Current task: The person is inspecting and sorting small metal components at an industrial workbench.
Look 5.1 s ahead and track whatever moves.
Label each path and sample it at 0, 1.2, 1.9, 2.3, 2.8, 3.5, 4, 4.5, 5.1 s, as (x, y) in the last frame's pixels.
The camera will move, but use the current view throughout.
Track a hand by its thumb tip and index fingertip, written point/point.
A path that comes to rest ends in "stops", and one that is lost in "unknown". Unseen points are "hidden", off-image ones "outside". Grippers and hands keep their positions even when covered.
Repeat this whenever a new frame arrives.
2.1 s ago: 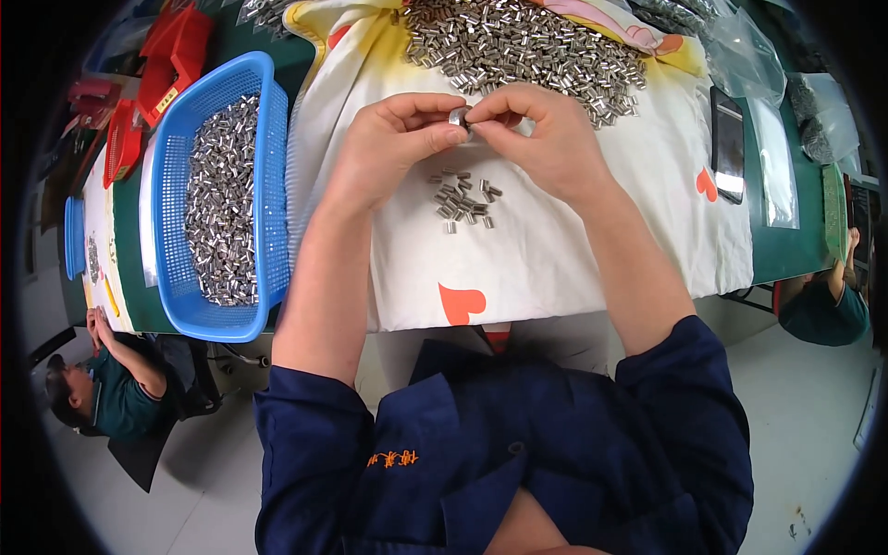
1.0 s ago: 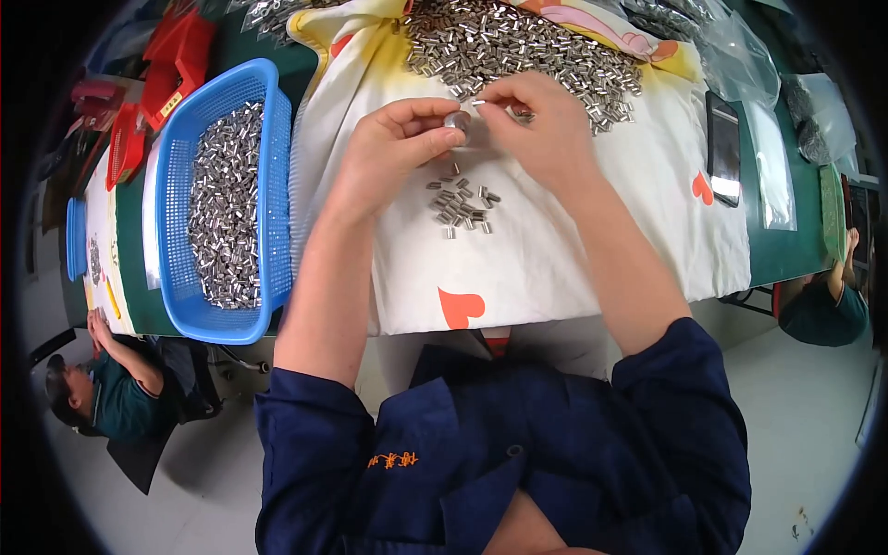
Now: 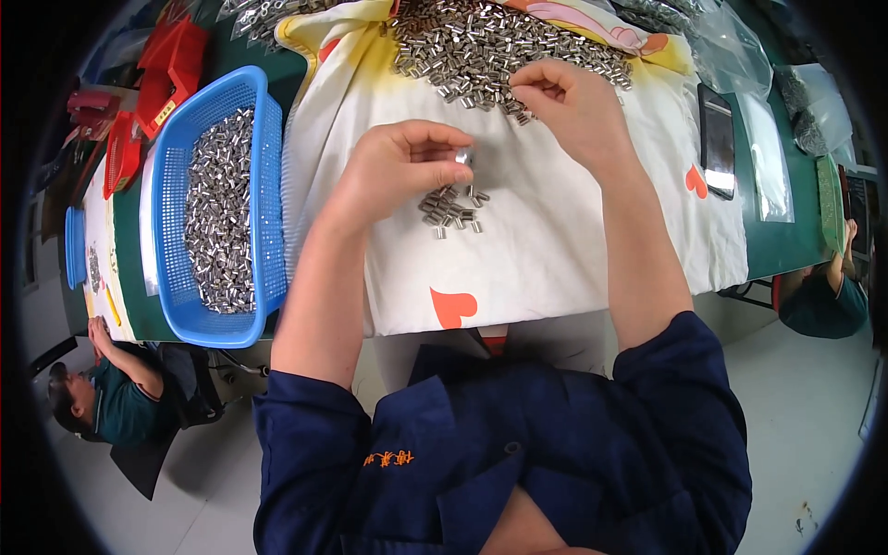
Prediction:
round metal ring gauge: (465, 158) (450, 130) (452, 134) (445, 126) (446, 127) (458, 143) (448, 129) (458, 142) (446, 130)
small metal sleeve: hidden hidden hidden hidden hidden hidden hidden (482, 111) (464, 122)
left hand: (459, 169)/(464, 143) (448, 145)/(451, 117) (450, 144)/(454, 118) (443, 135)/(445, 108) (448, 141)/(447, 116) (454, 154)/(458, 128) (446, 142)/(448, 114) (451, 154)/(452, 128) (443, 141)/(445, 115)
right hand: (511, 99)/(508, 95) (474, 137)/(473, 132) (489, 112)/(490, 109) (485, 121)/(482, 116) (471, 134)/(471, 125) (492, 115)/(493, 119) (473, 133)/(467, 126) (482, 127)/(478, 116) (482, 123)/(474, 117)

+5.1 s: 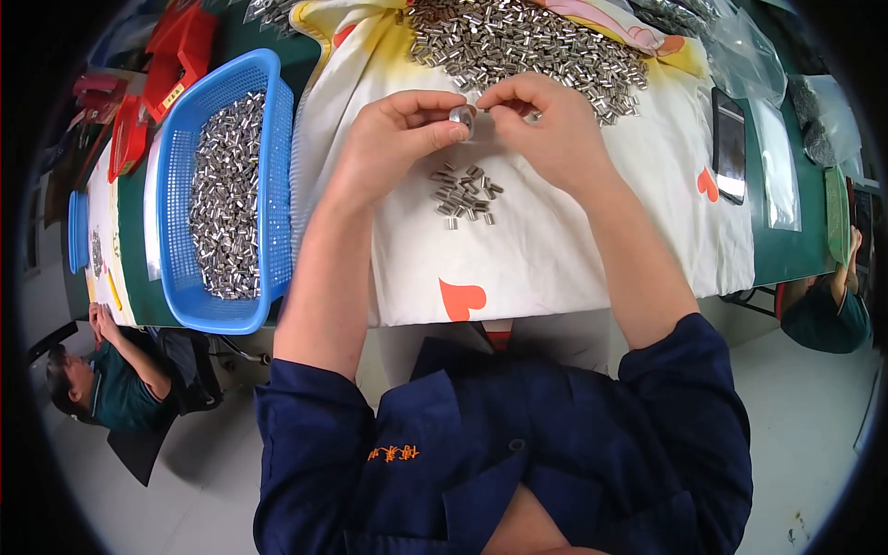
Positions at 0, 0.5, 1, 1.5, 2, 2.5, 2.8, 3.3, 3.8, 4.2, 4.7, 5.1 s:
round metal ring gauge: (462, 118) (458, 115) (473, 136) (460, 113) (460, 115) (469, 128) (472, 126) (456, 101) (461, 114) (465, 122) (504, 142) (494, 177)
left hand: (458, 129)/(461, 103) (460, 130)/(462, 105) (471, 149)/(476, 125) (456, 123)/(459, 98) (456, 125)/(459, 100) (466, 143)/(471, 118) (471, 136)/(477, 114) (455, 116)/(457, 85) (459, 129)/(460, 99) (463, 137)/(467, 111) (493, 163)/(493, 133) (484, 191)/(494, 161)
right hand: (498, 113)/(490, 106) (476, 127)/(485, 118) (489, 102)/(484, 96) (501, 108)/(497, 101) (482, 122)/(478, 113) (493, 124)/(491, 111) (479, 92)/(476, 83) (490, 98)/(487, 96) (481, 119)/(481, 109) (489, 124)/(487, 105) outside (540, 351)/(509, 349)

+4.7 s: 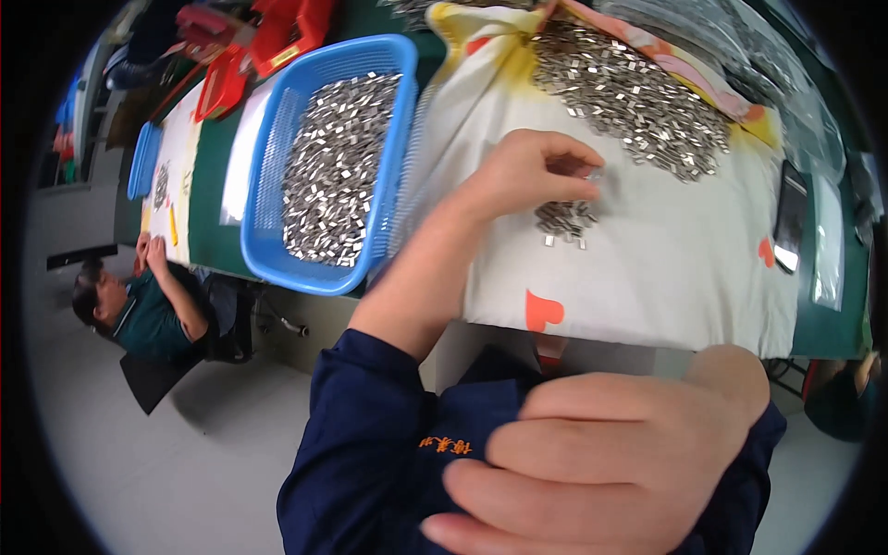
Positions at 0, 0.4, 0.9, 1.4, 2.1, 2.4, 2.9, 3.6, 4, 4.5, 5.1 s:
round metal ring gauge: (592, 178) (580, 208) (558, 138) (556, 139) (565, 163) (559, 152) (555, 140) (575, 186) (571, 171) (560, 143) (565, 167)
left hand: (581, 195)/(584, 168) (569, 219)/(581, 193) (553, 151)/(560, 127) (555, 153)/(559, 126) (560, 174)/(567, 150) (555, 167)/(562, 141) (553, 152)/(555, 129) (570, 203)/(580, 178) (567, 185)/(574, 162) (556, 155)/(562, 132) (562, 180)/(569, 159)
right hand: (488, 527)/(452, 528) (622, 354)/(604, 346) (587, 133)/(589, 132) (580, 148)/(575, 137) (593, 133)/(588, 121) (584, 141)/(578, 131) (575, 153)/(574, 145) (584, 128)/(582, 118) (591, 142)/(587, 134) (577, 150)/(574, 136) (597, 127)/(599, 124)

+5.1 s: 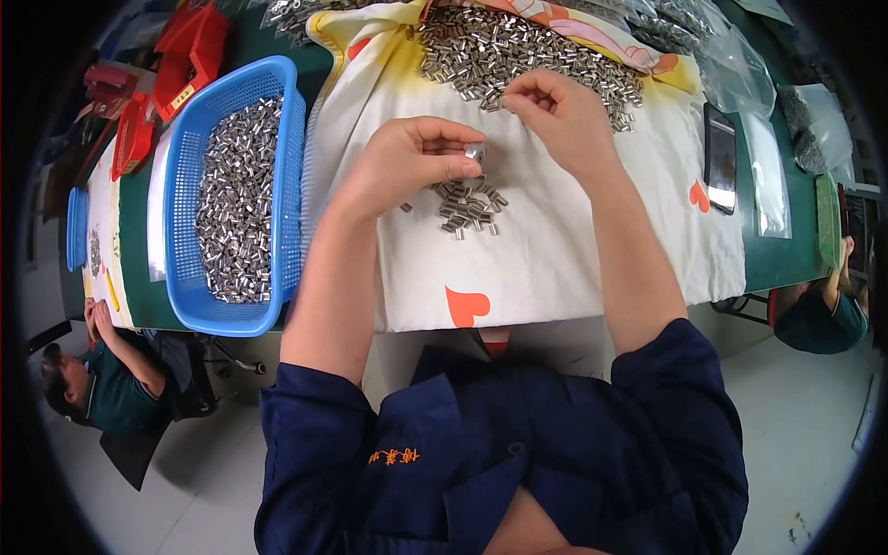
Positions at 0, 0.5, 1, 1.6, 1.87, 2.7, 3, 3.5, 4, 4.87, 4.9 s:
round metal ring gauge: (475, 153) (469, 141) (461, 123) (473, 147) (470, 144) (458, 126) (472, 148) (470, 138) (459, 125) (472, 141) (472, 141)
left hand: (472, 166)/(478, 143) (466, 157)/(472, 130) (458, 136)/(460, 112) (470, 159)/(476, 137) (466, 161)/(473, 135) (459, 140)/(460, 115) (468, 158)/(472, 133) (465, 151)/(470, 127) (460, 138)/(461, 112) (472, 154)/(475, 131) (470, 153)/(473, 130)
right hand: (503, 106)/(505, 101) (505, 113)/(501, 109) (482, 132)/(479, 123) (497, 119)/(497, 108) (499, 112)/(489, 108) (482, 135)/(480, 124) (501, 121)/(497, 109) (496, 113)/(493, 108) (479, 134)/(480, 125) (520, 110)/(515, 108) (520, 110)/(514, 108)

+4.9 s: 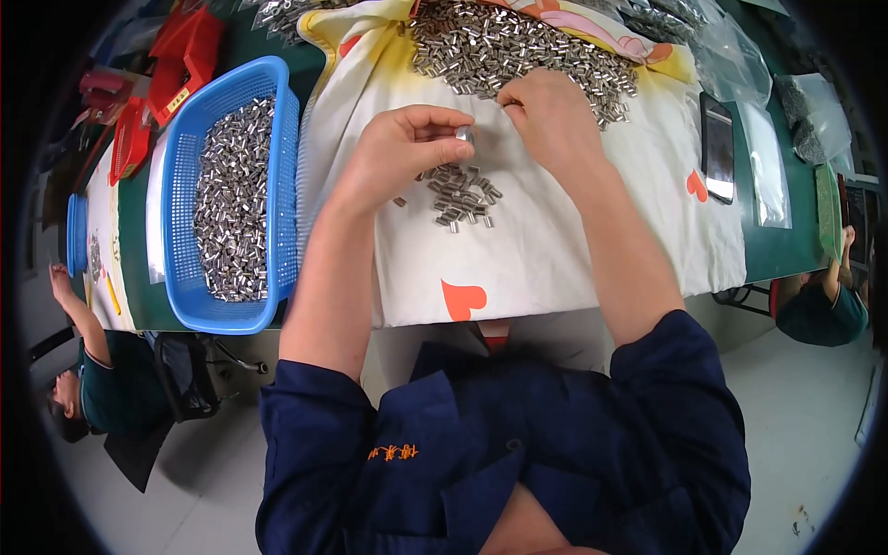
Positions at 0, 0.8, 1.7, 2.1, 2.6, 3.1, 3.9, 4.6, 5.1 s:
round metal ring gauge: (465, 135) (451, 118) (463, 136) (453, 125) (449, 122) (467, 147) (448, 119) (467, 155) (460, 134)
left hand: (464, 147)/(466, 124) (452, 133)/(454, 106) (461, 147)/(466, 126) (453, 133)/(455, 110) (450, 134)/(451, 110) (464, 159)/(469, 136) (447, 135)/(449, 108) (463, 169)/(471, 145) (458, 145)/(464, 123)
right hand: (513, 102)/(507, 101) (475, 127)/(473, 123) (485, 107)/(487, 104) (495, 107)/(495, 103) (476, 129)/(474, 125) (490, 105)/(494, 94) (471, 126)/(470, 123) (501, 105)/(500, 102) (505, 109)/(503, 107)

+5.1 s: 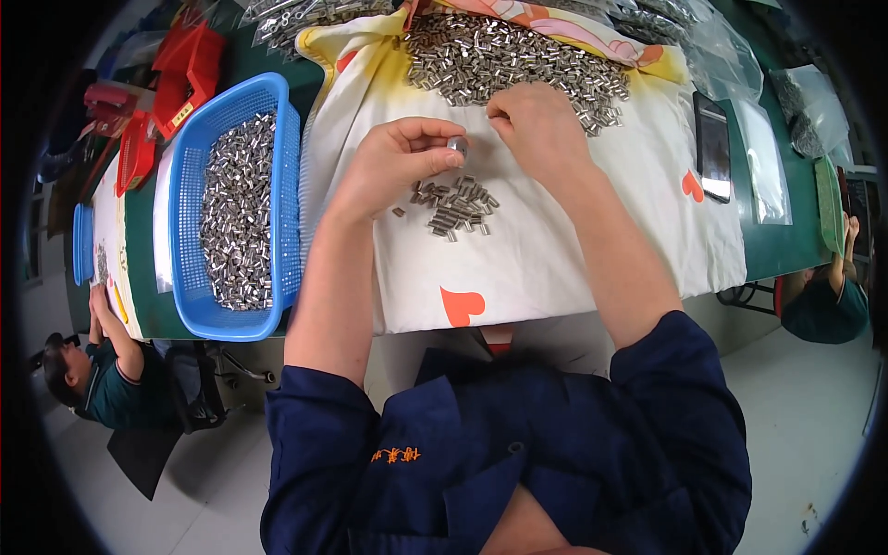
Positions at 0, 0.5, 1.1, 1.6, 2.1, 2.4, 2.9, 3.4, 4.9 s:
round metal ring gauge: (457, 144) (443, 130) (446, 140) (459, 151) (449, 132) (442, 128) (446, 126) (455, 145) (444, 120)
left hand: (455, 155)/(460, 133) (441, 141)/(444, 117) (447, 150)/(451, 127) (460, 163)/(466, 142) (445, 144)/(448, 117) (440, 140)/(442, 114) (444, 138)/(445, 115) (455, 155)/(457, 135) (440, 129)/(443, 103)
right hand: (501, 118)/(499, 116) (467, 135)/(466, 129) (470, 141)/(470, 135) (488, 108)/(487, 105) (485, 109)/(485, 107) (469, 131)/(467, 126) (467, 134)/(466, 133) (473, 146)/(477, 142) (465, 126)/(464, 117)

